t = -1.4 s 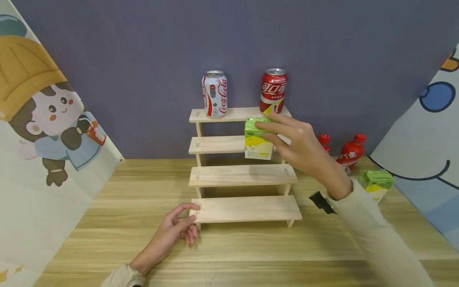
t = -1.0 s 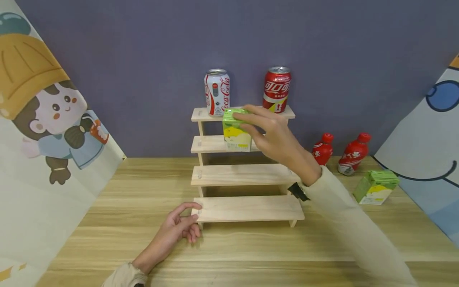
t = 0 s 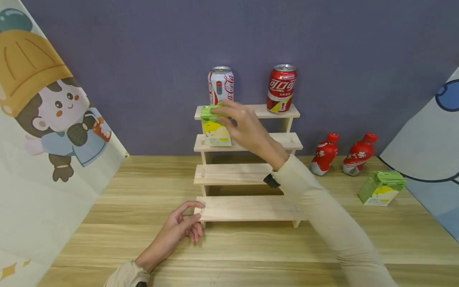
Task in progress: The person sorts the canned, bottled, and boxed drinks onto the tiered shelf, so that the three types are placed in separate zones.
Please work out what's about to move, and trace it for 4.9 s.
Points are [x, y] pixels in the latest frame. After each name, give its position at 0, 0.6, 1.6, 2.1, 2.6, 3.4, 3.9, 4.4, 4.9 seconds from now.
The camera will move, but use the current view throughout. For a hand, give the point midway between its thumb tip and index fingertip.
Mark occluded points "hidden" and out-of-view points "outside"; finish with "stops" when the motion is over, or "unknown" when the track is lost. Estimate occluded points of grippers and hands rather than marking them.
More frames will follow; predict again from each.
right hand: [215, 116] [219, 113] [232, 121] [246, 133] [258, 143] [290, 161] [314, 165] [340, 166] [359, 171]

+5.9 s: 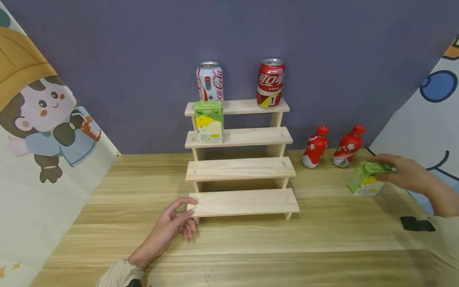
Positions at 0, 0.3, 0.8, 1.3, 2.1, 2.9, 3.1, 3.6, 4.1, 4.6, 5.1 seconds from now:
green and yellow juice carton: [369, 179] [368, 179] [360, 175] [357, 174] [355, 175] [356, 171] [354, 170] [344, 166] [338, 163] [337, 160] [327, 153]
right hand: [378, 168] [378, 169] [367, 163] [361, 163] [360, 164] [358, 163] [357, 162] [351, 158] [347, 156] [343, 154] [337, 150]

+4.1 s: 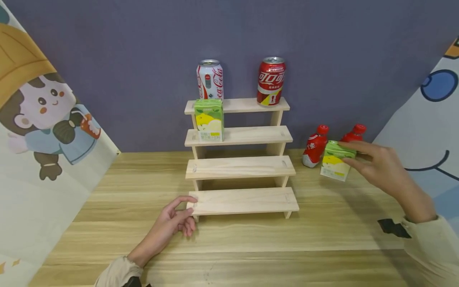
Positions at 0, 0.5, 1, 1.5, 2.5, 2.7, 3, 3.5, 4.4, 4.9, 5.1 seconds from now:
green and yellow juice carton: [338, 161] [334, 159] [328, 154] [323, 147] [311, 125] [301, 121] [288, 116] [278, 115] stops
right hand: [346, 155] [343, 153] [337, 149] [334, 143] [322, 117] [312, 111] [298, 106] [284, 102] [283, 103] [287, 100] [287, 102]

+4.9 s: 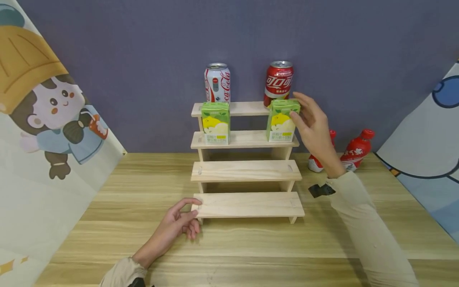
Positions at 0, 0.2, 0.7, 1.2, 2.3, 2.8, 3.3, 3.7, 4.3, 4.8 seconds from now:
right hand: [294, 104] [295, 106] [297, 109] [305, 120] [322, 128] [331, 131] [329, 137] stops

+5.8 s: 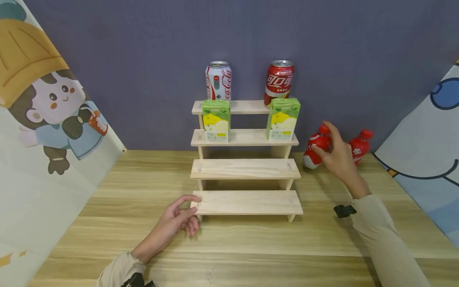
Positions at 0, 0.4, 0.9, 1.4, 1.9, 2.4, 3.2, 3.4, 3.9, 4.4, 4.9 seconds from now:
small red bottle: [317, 147] [315, 145] [317, 140] [316, 138] [314, 138] [284, 143] [243, 144] [235, 145] [221, 148] [213, 146] [213, 146]
right hand: [323, 135] [320, 132] [322, 130] [319, 128] [316, 129] [284, 136] [239, 136] [231, 136] [216, 137] [207, 134] [217, 141]

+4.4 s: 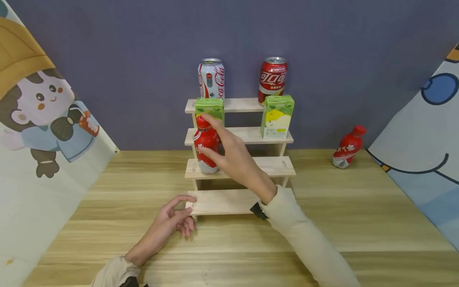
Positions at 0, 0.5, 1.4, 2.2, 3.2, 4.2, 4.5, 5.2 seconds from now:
right hand: [201, 133] [211, 140] [232, 152] [276, 148] [325, 129] [361, 129] [361, 132] [357, 138]

